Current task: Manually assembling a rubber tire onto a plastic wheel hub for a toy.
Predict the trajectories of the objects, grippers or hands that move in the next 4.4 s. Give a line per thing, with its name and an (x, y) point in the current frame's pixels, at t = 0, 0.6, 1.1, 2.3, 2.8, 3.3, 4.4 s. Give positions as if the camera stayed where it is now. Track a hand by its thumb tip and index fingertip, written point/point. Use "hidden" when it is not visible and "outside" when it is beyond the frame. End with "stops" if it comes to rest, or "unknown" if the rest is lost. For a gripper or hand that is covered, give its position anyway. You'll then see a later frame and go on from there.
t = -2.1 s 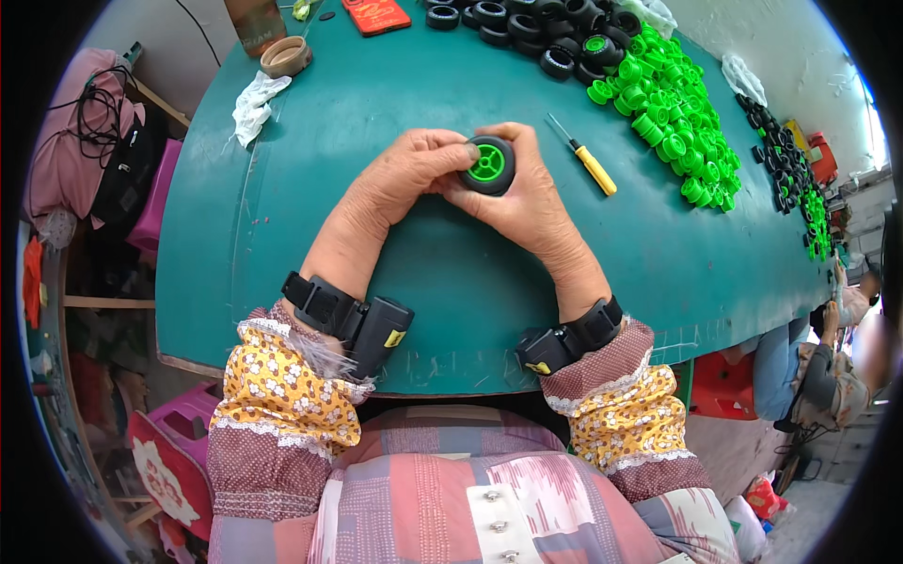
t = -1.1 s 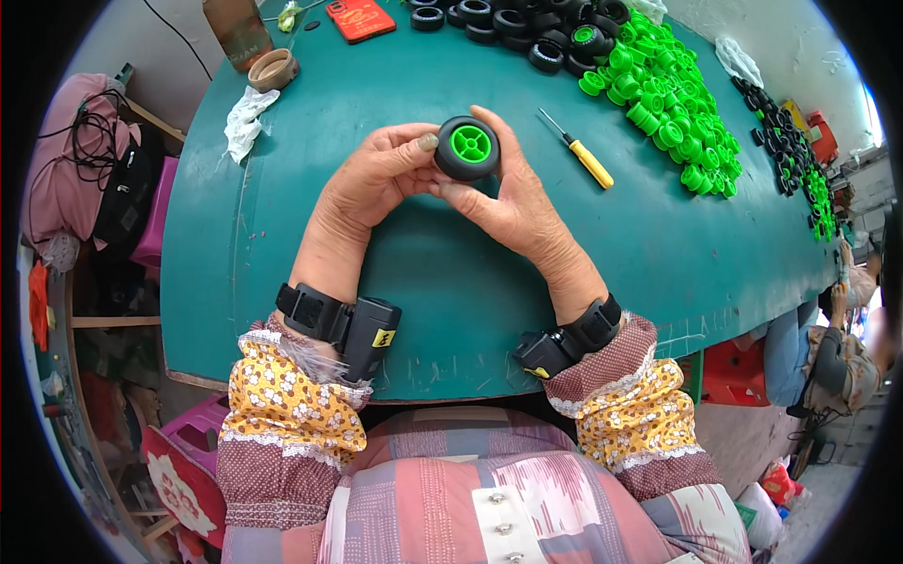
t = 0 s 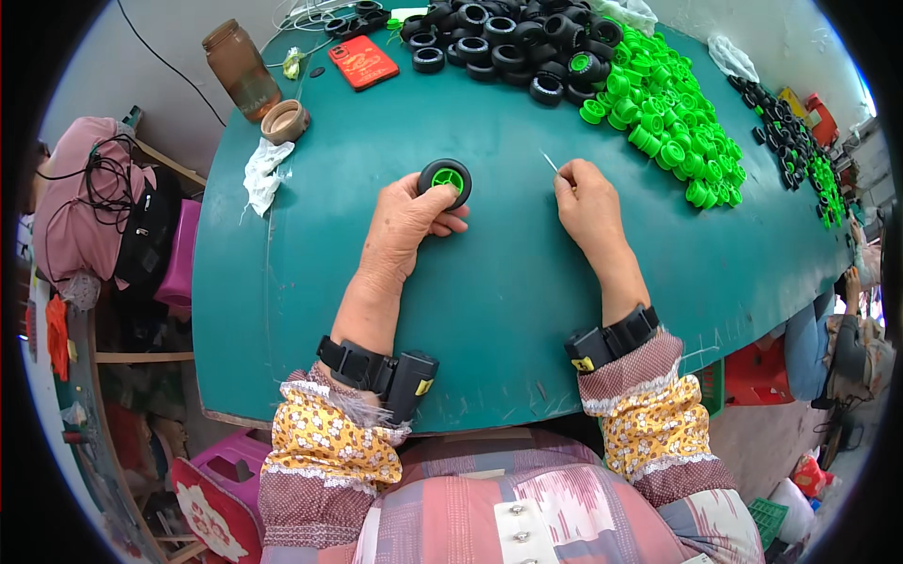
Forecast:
black toy wheel with green hub: (444, 182) (456, 192) (458, 194) (455, 193) (469, 213) (487, 218) (500, 205)
yellow-handled screwdriver: (569, 182) (490, 208) (495, 215) (569, 174) (584, 196) stops
left hand: (452, 185)/(456, 189) (468, 195)/(463, 189) (459, 203)/(462, 168) (453, 186)/(468, 185) (464, 183)/(473, 194) (482, 187)/(483, 190) (488, 213)/(500, 208)
right hand: (559, 179)/(565, 176) (493, 210)/(483, 187) (494, 211)/(482, 183) (569, 181)/(571, 168) (479, 195)/(472, 214) (491, 185)/(479, 199) (476, 235)/(503, 172)

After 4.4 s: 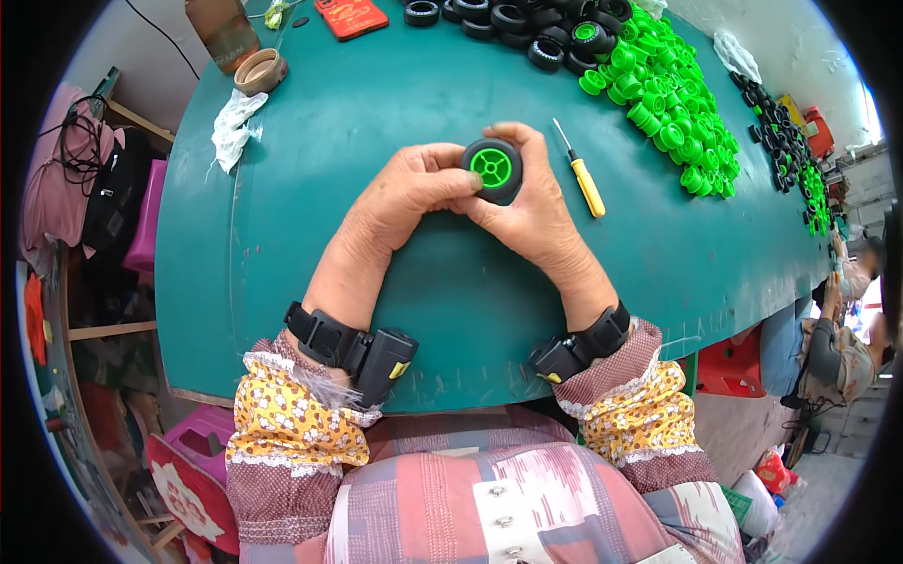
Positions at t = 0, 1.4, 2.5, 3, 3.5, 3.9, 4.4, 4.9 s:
black toy wheel with green hub: (491, 169) (490, 160) (487, 163) (487, 164) (486, 168) (487, 168) (483, 167) (501, 190)
left hand: (479, 177)/(490, 173) (469, 156)/(473, 148) (467, 152)/(476, 152) (465, 153)/(475, 146) (466, 157)/(476, 149) (464, 159)/(474, 149) (465, 149)/(472, 144) (476, 170)/(485, 168)
right hand: (462, 199)/(496, 135) (458, 186)/(496, 127) (451, 187)/(490, 137) (453, 192)/(485, 144) (451, 193)/(486, 143) (450, 194)/(484, 144) (451, 196)/(486, 144) (472, 214)/(513, 147)

